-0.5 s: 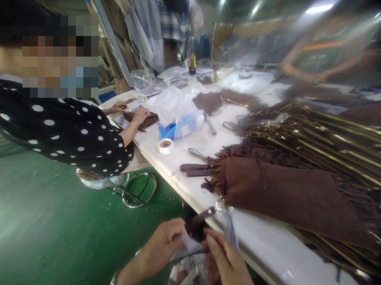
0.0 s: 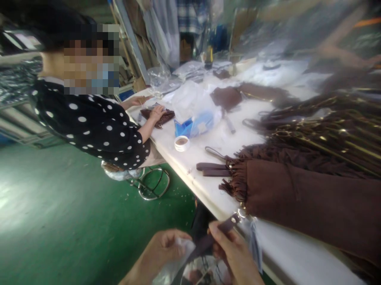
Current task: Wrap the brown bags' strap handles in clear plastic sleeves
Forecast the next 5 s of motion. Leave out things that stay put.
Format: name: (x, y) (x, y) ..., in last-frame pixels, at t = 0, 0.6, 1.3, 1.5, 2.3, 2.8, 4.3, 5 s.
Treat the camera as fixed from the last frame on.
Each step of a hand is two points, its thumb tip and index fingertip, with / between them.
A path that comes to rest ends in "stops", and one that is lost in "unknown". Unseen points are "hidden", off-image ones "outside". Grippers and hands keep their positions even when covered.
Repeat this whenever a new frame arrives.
brown fringed bag with strap: (307, 199) (293, 193) (284, 192) (285, 191) (294, 196) (298, 196) (317, 211) (311, 208)
clear plastic sleeve: (177, 257) (176, 247) (174, 253) (177, 252) (179, 258) (184, 258) (184, 251) (211, 251)
left hand: (188, 250)/(191, 244) (183, 251)/(184, 252) (182, 256)/(173, 253) (184, 256)/(175, 253) (186, 255)/(178, 258) (187, 259)/(182, 262) (186, 243)/(180, 256) (224, 235)/(220, 242)
right hand: (210, 224)/(209, 228) (212, 225)/(212, 218) (194, 225)/(197, 226) (192, 224)/(195, 226) (195, 233)/(199, 234) (203, 231)/(206, 232) (245, 247)/(232, 226) (248, 229)/(240, 217)

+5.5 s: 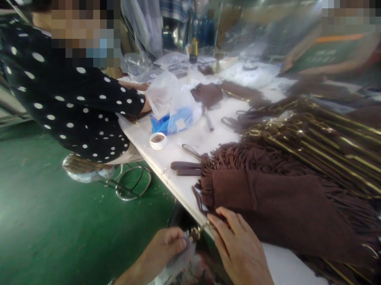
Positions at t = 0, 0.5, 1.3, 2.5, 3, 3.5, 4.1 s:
clear plastic sleeve: (180, 260) (185, 258) (193, 261) (200, 257) (199, 257) (196, 264) (199, 258)
left hand: (189, 240)/(187, 248) (193, 233)/(197, 245) (197, 233)/(200, 236) (206, 219)/(216, 237) (204, 231)/(205, 237) (203, 237)/(198, 239) (199, 238)/(200, 247)
right hand: (218, 229)/(210, 215) (219, 229)/(210, 221) (217, 228)/(211, 222) (219, 226)/(212, 230) (218, 223)/(215, 222) (206, 256)/(201, 254) (205, 253)/(202, 254)

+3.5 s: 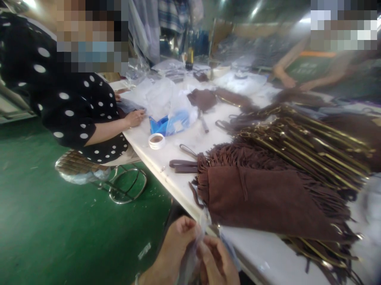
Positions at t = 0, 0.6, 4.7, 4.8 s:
brown fringed bag with strap: (263, 198) (262, 199) (265, 204) (269, 203)
clear plastic sleeve: (193, 252) (196, 247) (193, 267) (193, 264)
left hand: (200, 227)/(195, 230) (196, 229)/(197, 237) (205, 240)/(200, 238) (205, 241)/(201, 238)

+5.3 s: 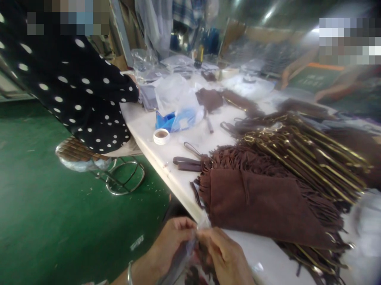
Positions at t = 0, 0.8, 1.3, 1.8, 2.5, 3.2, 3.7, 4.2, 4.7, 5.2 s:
brown fringed bag with strap: (263, 203) (260, 202) (260, 202) (258, 205) (259, 208) (261, 208) (262, 208) (262, 207) (263, 209) (261, 212)
clear plastic sleeve: (185, 253) (188, 248) (189, 256) (190, 255) (189, 260) (190, 261) (194, 263) (192, 263) (180, 269) (188, 280)
left hand: (199, 234)/(199, 233) (199, 234)/(199, 234) (197, 244)/(199, 239) (200, 233)/(197, 240) (199, 234)/(197, 242) (196, 236)/(193, 242) (197, 242)/(199, 249) (200, 234)/(197, 240) (201, 236)/(196, 247) (206, 253)/(208, 259)
right hand: (209, 241)/(197, 238) (208, 241)/(197, 237) (208, 240)/(200, 222) (206, 241)/(205, 227) (209, 253)/(195, 227) (205, 248)/(197, 232) (212, 249)/(199, 233) (210, 244)/(199, 232) (210, 253)/(197, 231) (208, 260)/(198, 231)

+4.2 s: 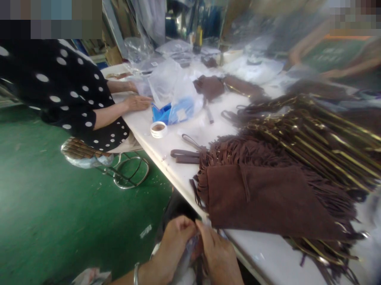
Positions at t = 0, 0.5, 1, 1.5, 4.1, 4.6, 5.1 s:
brown fringed bag with strap: (263, 198) (262, 198) (258, 198) (259, 198) outside outside outside
clear plastic sleeve: (189, 253) (178, 257) (184, 265) (182, 260) outside outside outside
brown fringed bag with strap: hidden hidden hidden hidden (310, 193) (310, 193) (293, 204)
left hand: (199, 225)/(195, 231) (199, 227)/(194, 238) (204, 244)/(206, 249) (201, 244)/(206, 250) unknown
right hand: (208, 235)/(197, 223) (209, 243)/(196, 222) (207, 250)/(197, 222) (205, 248)/(194, 220) unknown

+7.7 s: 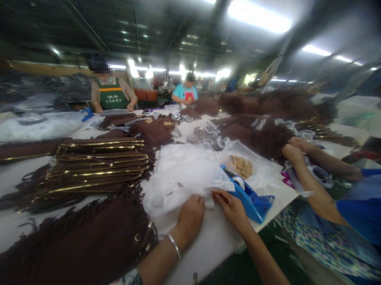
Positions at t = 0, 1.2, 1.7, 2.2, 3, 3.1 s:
brown fringed bag with strap: (80, 245) (80, 245) (80, 245) (80, 245) (121, 237) (120, 237)
clear plastic sleeve: (208, 198) (173, 262) outside hidden hidden hidden
right hand: (218, 195)/(212, 192) (177, 278)/(175, 271) unknown

